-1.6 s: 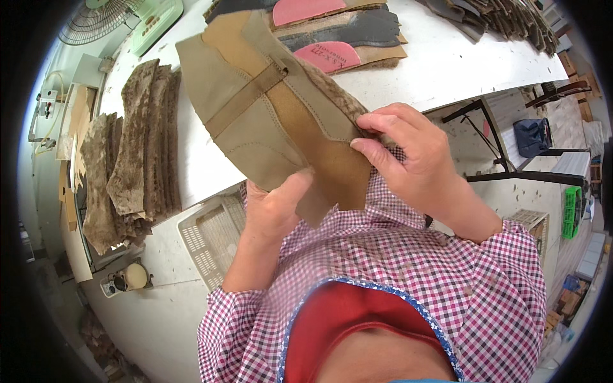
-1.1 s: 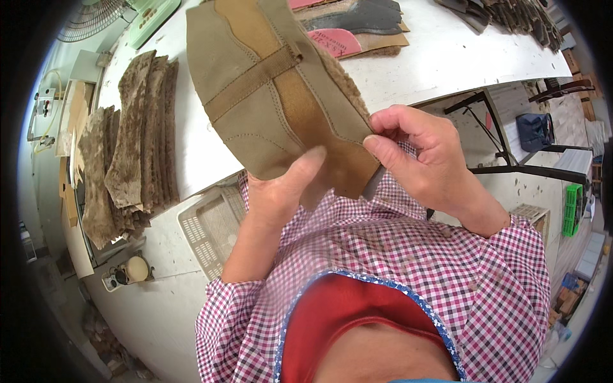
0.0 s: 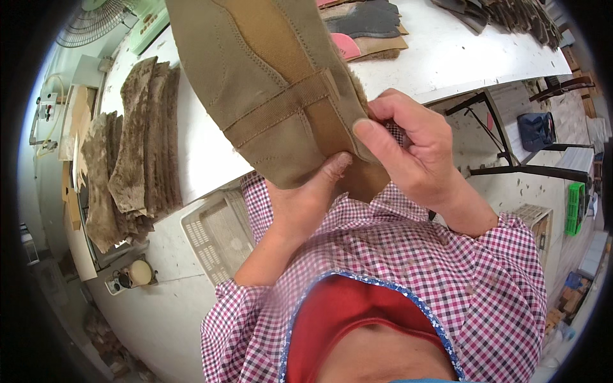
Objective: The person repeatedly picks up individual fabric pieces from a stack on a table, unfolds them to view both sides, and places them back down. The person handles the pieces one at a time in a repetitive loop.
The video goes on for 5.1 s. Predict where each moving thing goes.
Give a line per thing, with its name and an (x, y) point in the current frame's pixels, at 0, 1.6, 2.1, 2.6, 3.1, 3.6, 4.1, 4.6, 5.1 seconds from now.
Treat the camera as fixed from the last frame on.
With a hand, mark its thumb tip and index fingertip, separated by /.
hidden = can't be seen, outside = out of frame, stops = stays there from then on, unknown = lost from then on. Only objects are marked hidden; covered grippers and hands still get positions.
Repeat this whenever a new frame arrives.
tan leather boot panel with fur lining: (278, 96) (298, 3) (325, 106) (343, 103) (341, 106) (355, 99) (364, 105) (359, 102) (353, 102)
left hand: (348, 159)/(328, 132) (257, 141)/(254, 124) (309, 149)/(306, 135) (295, 157)/(294, 145) (294, 159)/(293, 148) (252, 88)/(272, 75) (316, 108)/(327, 90) (340, 128)/(344, 93) (385, 125)/(392, 88)
right hand: (360, 131)/(370, 127) outside (363, 84)/(355, 63) (307, 124)/(273, 101) (318, 124)/(278, 112) (309, 136)/(280, 112) (448, 88)/(448, 68) (427, 66)/(432, 70) (428, 63)/(433, 66)

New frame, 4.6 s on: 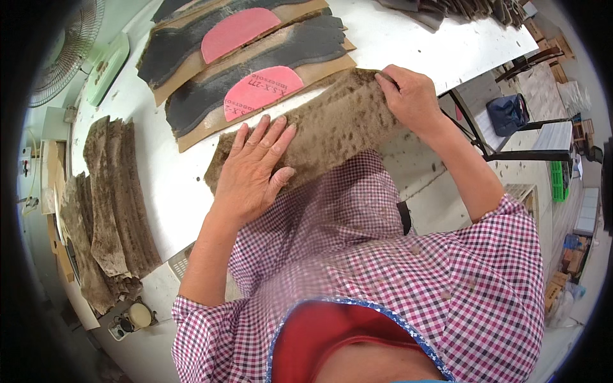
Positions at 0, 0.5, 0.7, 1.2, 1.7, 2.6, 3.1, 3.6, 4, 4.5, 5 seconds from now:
tan leather boot panel with fur lining: (311, 134) (306, 134) (302, 131) (298, 144) (283, 151) (103, 203) stops
tan leather boot panel with fur lining: (233, 32) (233, 32) (233, 32) (233, 32) (233, 32) (223, 28) (335, 61) (240, 120) (273, 130) (269, 157) (245, 160)
left hand: (294, 168)/(293, 129) (339, 156)/(343, 115) (368, 125)/(367, 88) (315, 130)/(307, 98) (277, 116)/(269, 113) (163, 40)/(155, 36) (295, 123)/(294, 99) (219, 132)/(248, 105) (216, 175)/(241, 143) (237, 208)/(257, 154) (243, 212)/(264, 160)
right hand: (379, 81)/(386, 84) (380, 77)/(387, 78) (381, 77)/(387, 77) (352, 114)/(350, 80) (381, 77)/(377, 60) (248, 12)/(247, 23) (333, 44)/(324, 38) (279, 161)/(288, 93) (338, 97)/(325, 100) (282, 137)/(277, 141) (307, 158)/(301, 142)

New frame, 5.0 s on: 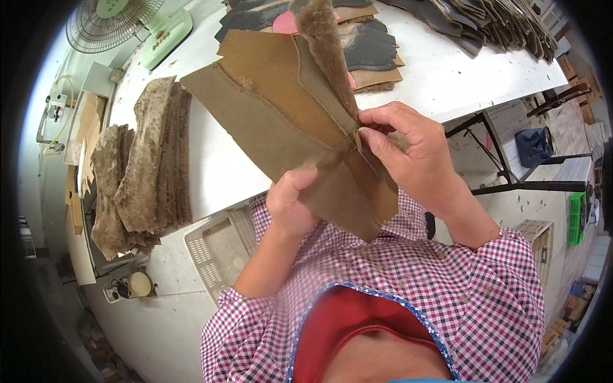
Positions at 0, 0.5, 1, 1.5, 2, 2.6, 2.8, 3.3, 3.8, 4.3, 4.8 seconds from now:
tan leather boot panel with fur lining: (306, 134) (306, 131) (316, 139) (315, 158) (311, 157) (297, 149) (298, 151) (296, 157) (304, 159) (316, 169) (328, 113)
left hand: (303, 172)/(326, 135) (312, 177)/(331, 139) (299, 189)/(314, 143) (246, 139)/(269, 113) (242, 154)/(262, 125) (239, 153)/(258, 118) (237, 158)/(255, 119) (255, 161)/(269, 124) (272, 163)/(294, 130) (286, 169)/(308, 137) (304, 195)/(325, 158)
right hand: (369, 135)/(365, 122) (370, 143)/(369, 136) (378, 142)/(375, 135) (370, 152)/(364, 136) (340, 84)/(320, 75) (355, 145)/(361, 119) (343, 159)/(349, 134) (349, 165)/(353, 151) (341, 152)/(350, 143) (336, 149)/(341, 144) (358, 12)/(338, 17)

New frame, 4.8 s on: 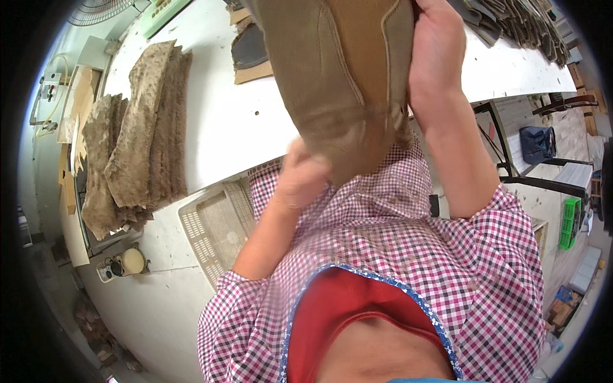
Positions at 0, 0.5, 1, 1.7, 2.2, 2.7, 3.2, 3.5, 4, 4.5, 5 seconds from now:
tan leather boot panel with fur lining: (345, 81) (329, 95) (318, 95) (298, 98) (282, 91) (285, 92) (271, 84) (272, 75) (306, 67) (349, 57) (346, 73)
left hand: (316, 166)/(340, 128) (355, 170)/(360, 138) (325, 187)/(331, 133) (308, 162)/(307, 113) (308, 161)/(305, 109) (323, 128)/(307, 97) (326, 134)/(307, 107) (336, 139)/(316, 112) (363, 153)/(346, 127) (383, 169)/(371, 146) (253, 112)/(257, 93)
right hand: outside (410, 53)/(373, 57) (372, 110)/(345, 116) (371, 59)/(363, 61) (364, 127)/(370, 106) (365, 138)/(382, 145) (353, 121)/(358, 112) (350, 112)/(353, 104) (374, 94)/(365, 87) outside/(406, 0) (431, 3)/(411, 20)

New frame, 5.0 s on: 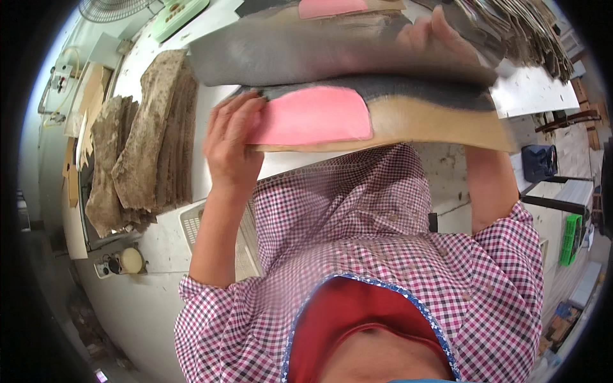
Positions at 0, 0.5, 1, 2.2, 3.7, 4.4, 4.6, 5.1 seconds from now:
tan leather boot panel with fur lining: (350, 96) (344, 120) (333, 133) (364, 125) (156, 124) (148, 122) stops
tan leather boot panel with fur lining: (355, 58) (355, 58) (355, 58) (355, 58) (355, 58) (329, 54) (347, 82) (419, 106)
left hand: (260, 128)/(264, 110) (317, 155)/(307, 145) (271, 133)/(262, 136) (336, 130)/(329, 96) (144, 115)/(138, 123) (293, 74)/(284, 69) (372, 137)/(372, 127) (352, 70)/(367, 73)
right hand: (433, 27)/(413, 44) (344, 131)/(335, 115) (352, 142)/(340, 125) (430, 92)/(435, 90) (434, 96)/(427, 85) (351, 56)/(351, 66) (359, 57)/(356, 74) (444, 124)/(424, 111)

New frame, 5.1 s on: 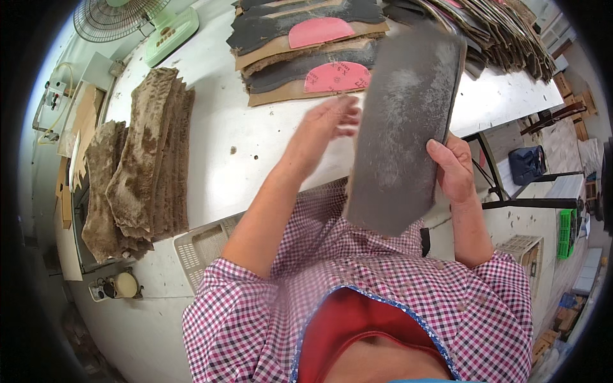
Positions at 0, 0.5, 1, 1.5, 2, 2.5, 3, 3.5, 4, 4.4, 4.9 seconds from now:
tan leather boot panel with fur lining: (404, 129) (306, 104) (320, 147) (306, 152) (303, 148) (306, 143) (306, 172) (307, 168) (314, 178) (296, 166) (298, 171)
left hand: (338, 98)/(353, 99) (330, 136)/(333, 117) (290, 174)/(316, 145) (293, 169)/(316, 138) (298, 185)/(319, 142) (321, 187)/(330, 146) (247, 145)/(266, 124) (243, 153)/(262, 127) (265, 174)/(287, 143) (245, 168)/(269, 132) (254, 177)/(268, 137)
right hand: (429, 145)/(409, 134) (340, 153)/(353, 110) (348, 127)/(339, 124) (385, 117)/(385, 104) (367, 154)/(363, 146) (379, 151)/(376, 149) (365, 168)/(369, 171) (325, 75)/(292, 92) (310, 131)/(304, 134) (355, 162)/(359, 138) (354, 180)/(361, 172)

